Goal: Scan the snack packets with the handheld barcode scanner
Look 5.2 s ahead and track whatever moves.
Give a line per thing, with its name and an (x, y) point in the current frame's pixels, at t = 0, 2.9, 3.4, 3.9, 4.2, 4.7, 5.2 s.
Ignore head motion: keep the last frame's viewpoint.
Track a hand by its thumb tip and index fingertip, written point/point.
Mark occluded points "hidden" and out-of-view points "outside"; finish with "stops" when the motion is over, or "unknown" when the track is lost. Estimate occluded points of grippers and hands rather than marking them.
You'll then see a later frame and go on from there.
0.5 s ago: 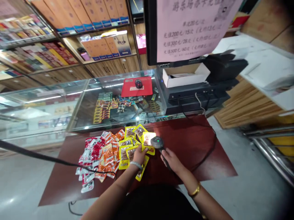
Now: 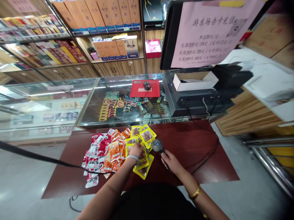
handheld barcode scanner: (159, 148) (180, 155) (178, 153) (180, 151) (180, 151) (174, 154) (175, 155)
yellow snack packet: (142, 158) (184, 139) stops
yellow snack packet: hidden hidden (151, 146) (172, 149) (171, 147) (180, 146) (180, 146)
left hand: (143, 147)/(141, 147) (151, 144)/(143, 140) (153, 142)/(146, 139) (166, 150)/(162, 150) (167, 149)/(164, 149) (148, 152)/(145, 145) (150, 148)/(148, 147)
right hand: (162, 153)/(163, 158) (185, 161)/(184, 164) (182, 160)/(182, 163) (184, 157)/(184, 160) (184, 157)/(184, 161) (177, 161)/(177, 164) (179, 162)/(179, 165)

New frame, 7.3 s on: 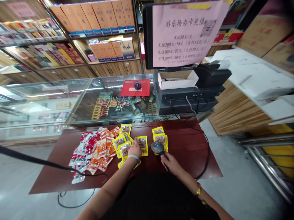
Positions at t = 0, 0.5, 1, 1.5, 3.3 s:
yellow snack packet: (142, 145) (145, 150) (144, 150) (159, 140) hidden
yellow snack packet: (125, 149) (125, 149) (125, 149) (125, 149) (153, 142)
left hand: (142, 149)/(136, 140) (141, 151)/(139, 146) (142, 149)/(140, 151) (155, 143)/(155, 142) (153, 146)/(148, 143)

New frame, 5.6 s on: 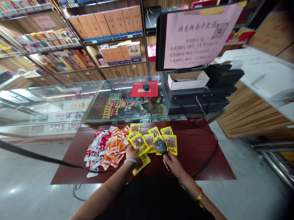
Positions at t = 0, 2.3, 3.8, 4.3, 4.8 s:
handheld barcode scanner: (162, 149) (157, 144) (162, 142) (161, 141) (169, 144)
yellow snack packet: hidden (142, 141) (164, 132) (164, 132) hidden
yellow snack packet: (135, 129) (135, 129) (136, 131) (152, 141) (159, 139)
left hand: (138, 147)/(137, 146) (143, 141)/(140, 144) (138, 135)/(131, 133) (150, 141)/(150, 142) unknown
right hand: (163, 155)/(164, 158) (158, 150)/(160, 154) (163, 147)/(164, 151) (162, 146)/(162, 149) (170, 150)/(170, 155)

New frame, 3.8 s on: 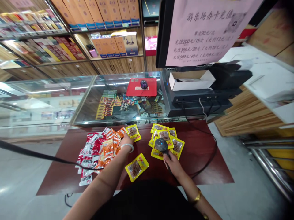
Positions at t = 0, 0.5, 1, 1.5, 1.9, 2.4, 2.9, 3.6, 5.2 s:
handheld barcode scanner: (163, 147) (161, 147) (169, 150) (165, 154) (161, 158) (159, 162) (173, 157) (167, 159) (129, 150)
yellow snack packet: (133, 133) (151, 144) (159, 142) (166, 141) stops
yellow snack packet: (137, 167) (137, 167) (137, 167) (142, 169) (146, 162) (155, 149) (165, 142) hidden hidden
left hand: (136, 138)/(128, 135) (149, 146)/(148, 146) unknown
right hand: (164, 154)/(164, 157) (163, 153)/(162, 155) (171, 157)/(171, 161) (166, 161)/(167, 164) (164, 165)/(163, 167) (161, 171)/(160, 169) (174, 165)/(173, 167) (169, 168)/(169, 172) (129, 156)/(133, 159)

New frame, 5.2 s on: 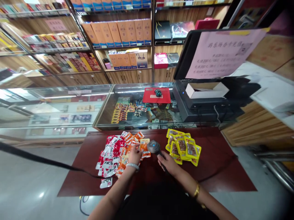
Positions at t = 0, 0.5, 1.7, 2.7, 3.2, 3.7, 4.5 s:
handheld barcode scanner: (155, 150) (164, 146) (162, 152) (163, 152) (158, 155) (158, 157) (164, 153)
orange snack packet: (145, 146) (159, 138) (161, 139) (161, 139) (161, 139) (161, 139) hidden
orange snack packet: hidden hidden hidden hidden (135, 150) (145, 144) (159, 135)
left hand: (142, 150)/(140, 146) (154, 145)/(155, 142) unknown
right hand: (157, 155)/(159, 159) (166, 150)/(166, 156) (163, 158)/(165, 163) (164, 156)/(166, 161) (160, 159)/(162, 164) (161, 162)/(162, 166) (166, 158)/(167, 163)

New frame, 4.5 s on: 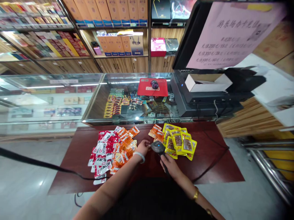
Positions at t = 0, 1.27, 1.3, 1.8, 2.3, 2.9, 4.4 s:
handheld barcode scanner: (159, 150) (156, 152) (156, 152) (151, 153) (153, 154) (155, 156) (156, 156)
orange snack packet: hidden (148, 148) (149, 150) (161, 149) stops
orange snack packet: hidden hidden hidden hidden (125, 139) (141, 146) (158, 145)
orange snack packet: hidden hidden hidden (133, 151) (133, 151) (133, 151) (143, 154)
left hand: (151, 145)/(149, 143) (147, 150)/(146, 148) (148, 150)/(148, 148) (129, 152)/(122, 149) (130, 144)/(124, 138) (141, 145)/(138, 142) (144, 159)/(140, 155)
right hand: (161, 155)/(162, 160) (158, 158)/(158, 161) (158, 158)/(158, 161) (153, 160)/(155, 163) unknown

